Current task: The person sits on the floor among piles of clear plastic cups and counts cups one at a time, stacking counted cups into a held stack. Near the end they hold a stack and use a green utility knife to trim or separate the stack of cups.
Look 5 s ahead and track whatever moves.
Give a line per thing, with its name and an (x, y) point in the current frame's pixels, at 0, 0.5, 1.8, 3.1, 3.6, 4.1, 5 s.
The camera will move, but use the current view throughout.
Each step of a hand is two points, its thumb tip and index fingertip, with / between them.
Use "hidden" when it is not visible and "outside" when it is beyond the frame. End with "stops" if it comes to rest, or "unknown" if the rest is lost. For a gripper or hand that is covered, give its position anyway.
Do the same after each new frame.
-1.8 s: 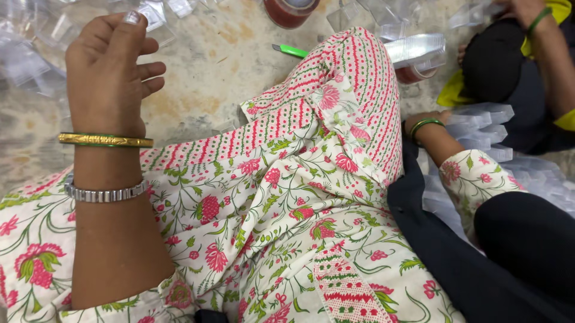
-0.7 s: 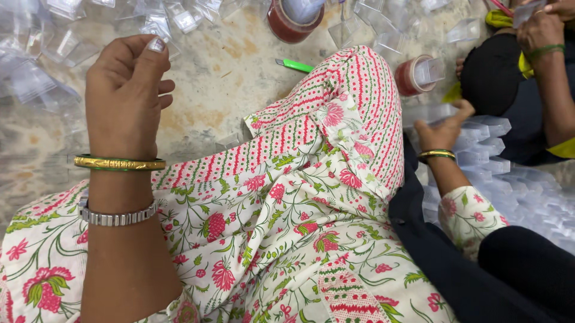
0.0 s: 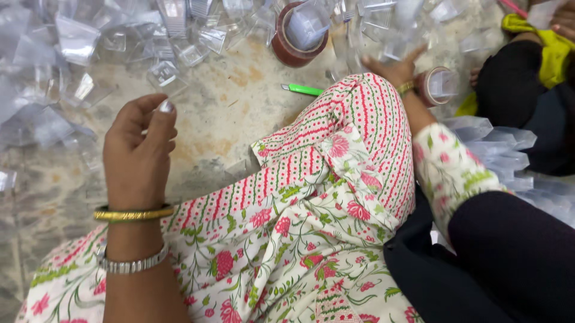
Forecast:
stack of clear plastic cups: hidden hidden hidden outside outside (158, 0) (236, 94)
left hand: (168, 108)/(168, 101) (158, 74)/(158, 70) unknown
right hand: (376, 55)/(420, 36) (379, 69)/(393, 56) (493, 164)/(504, 136) (341, 23)/(335, 13) outside outside (231, 97)/(237, 69)

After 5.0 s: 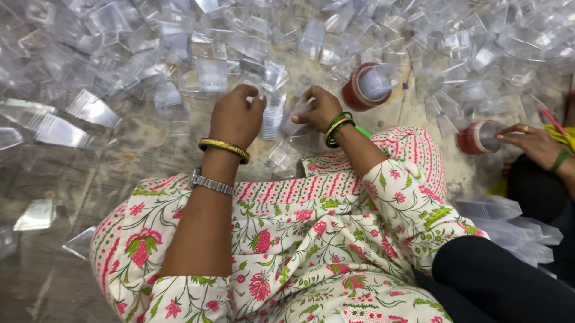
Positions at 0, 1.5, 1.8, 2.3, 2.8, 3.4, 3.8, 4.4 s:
stack of clear plastic cups: (297, 118) (292, 97) (293, 96) (295, 94) (285, 109) (278, 105) (265, 102) (264, 104)
short stack of clear plastic cups: (273, 117) (273, 117) (273, 117) (273, 117) (273, 117) (273, 117) (273, 117) (291, 115)
left hand: (260, 99)/(254, 93) (306, 108)/(300, 77) (305, 108)/(298, 78) (305, 106)/(287, 86) (294, 100)/(289, 82) (290, 103)/(275, 80) (268, 73)/(255, 76) (271, 88)/(263, 87)
right hand: (294, 120)/(305, 100) (319, 95)/(308, 89) (322, 92)/(310, 88) (322, 87)/(310, 84) (313, 131)/(316, 127) (307, 79)/(300, 72) (292, 117)/(313, 87) (296, 107)/(301, 93)

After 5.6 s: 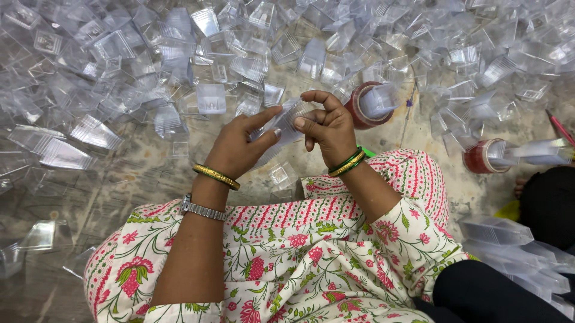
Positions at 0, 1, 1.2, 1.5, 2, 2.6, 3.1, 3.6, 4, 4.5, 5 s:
stack of clear plastic cups: (279, 133) (278, 134) (278, 134) (280, 133) (279, 134) (267, 137) (262, 129) (316, 141) (418, 139) hidden hidden
left hand: (276, 137)/(277, 108) (279, 131)/(279, 106) (281, 131)/(274, 107) (281, 131)/(282, 98) (279, 131)/(280, 102) (271, 121)/(271, 97) (247, 96)/(262, 79) (206, 91)/(241, 85) (184, 96)/(214, 97) (209, 103)/(213, 102) (235, 103)/(237, 101)
right hand: (299, 121)/(304, 98) (305, 116)/(304, 94) (305, 116)/(304, 96) (304, 122)/(297, 101) (307, 117)/(299, 98) (316, 100)/(314, 98) (309, 117)/(297, 88) (349, 106)/(309, 94) (458, 119)/(426, 91) (425, 216)/(434, 208) (418, 109)/(421, 106)

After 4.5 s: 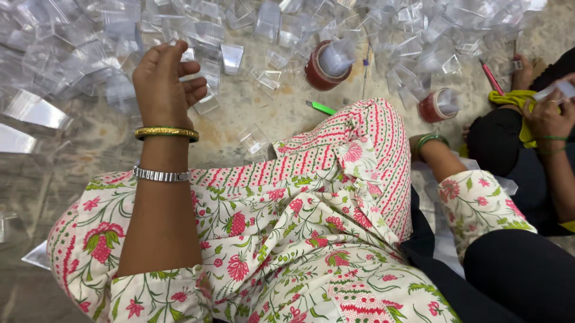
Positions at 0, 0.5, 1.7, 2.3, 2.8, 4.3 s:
stack of clear plastic cups: (268, 20) (268, 20) (256, 80) (255, 84) (257, 84) (215, 82)
clear plastic cup: (253, 142) (253, 142) (253, 142) (253, 142) (253, 142) (255, 126)
left hand: (178, 43)/(182, 46) (206, 46)/(207, 46) (258, 86)/(246, 40) (262, 89)/(250, 45) (263, 91)/(249, 50) (202, 33)/(196, 51)
right hand: (399, 160)/(405, 153) (383, 50)/(386, 47) (273, 44)/(271, 31) (276, 63)/(272, 57) (278, 63)/(274, 59) (262, 135)/(245, 127)

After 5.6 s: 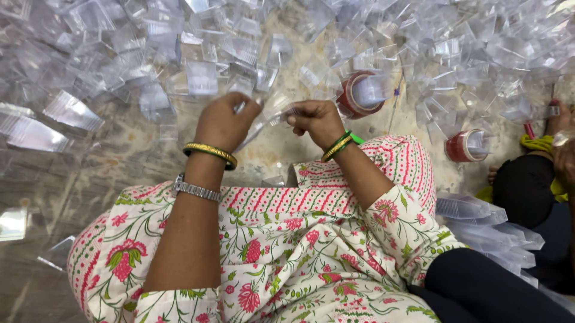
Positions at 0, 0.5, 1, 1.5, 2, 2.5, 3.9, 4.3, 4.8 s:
stack of clear plastic cups: (256, 126) (255, 133) (257, 123) (251, 112) (253, 117) stops
clear plastic cup: hidden hidden (311, 89) (294, 81) stops
left hand: (259, 103)/(248, 104) (268, 107)/(263, 110) (248, 82)/(263, 100) (255, 83)/(246, 91) (259, 88)/(245, 93) (259, 92)/(243, 97) (259, 94)/(243, 93) stops
right hand: (290, 119)/(286, 111) (298, 122)/(285, 108) (323, 98)/(311, 78) (315, 100)/(309, 90) (283, 128)/(294, 123) (297, 113)/(298, 108) (321, 89)/(319, 87) (328, 89)/(326, 87) (285, 118)/(282, 116)

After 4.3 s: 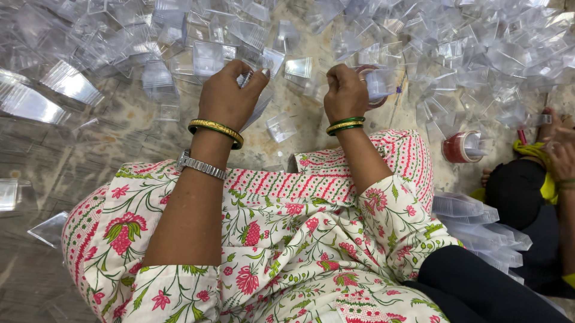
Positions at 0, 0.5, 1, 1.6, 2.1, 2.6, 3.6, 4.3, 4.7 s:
stack of clear plastic cups: (255, 100) (256, 100) (256, 101) (262, 115) (260, 100) (259, 95) (239, 73) (266, 95) (260, 83)
clear plastic cup: (298, 69) (298, 69) (298, 69) (298, 69) (299, 66) (280, 61) hidden hidden hidden
clear plastic cup: (281, 128) (281, 128) (286, 128) (284, 107) hidden hidden hidden hidden hidden
left hand: (264, 74)/(248, 74) (265, 73)/(248, 73) (266, 75)/(248, 75) (275, 110)/(261, 92) (278, 87)/(264, 77) (273, 91)/(251, 69) (246, 54)/(221, 35) (276, 99)/(256, 66) (250, 43)/(250, 36)
right hand: (332, 77)/(330, 75) (288, 104)/(286, 101) (295, 111)/(286, 110) (292, 101)/(288, 93) (304, 61)/(314, 50) (296, 75)/(292, 62) (281, 76)/(280, 75) (301, 76)/(293, 74) (312, 73)/(321, 66)

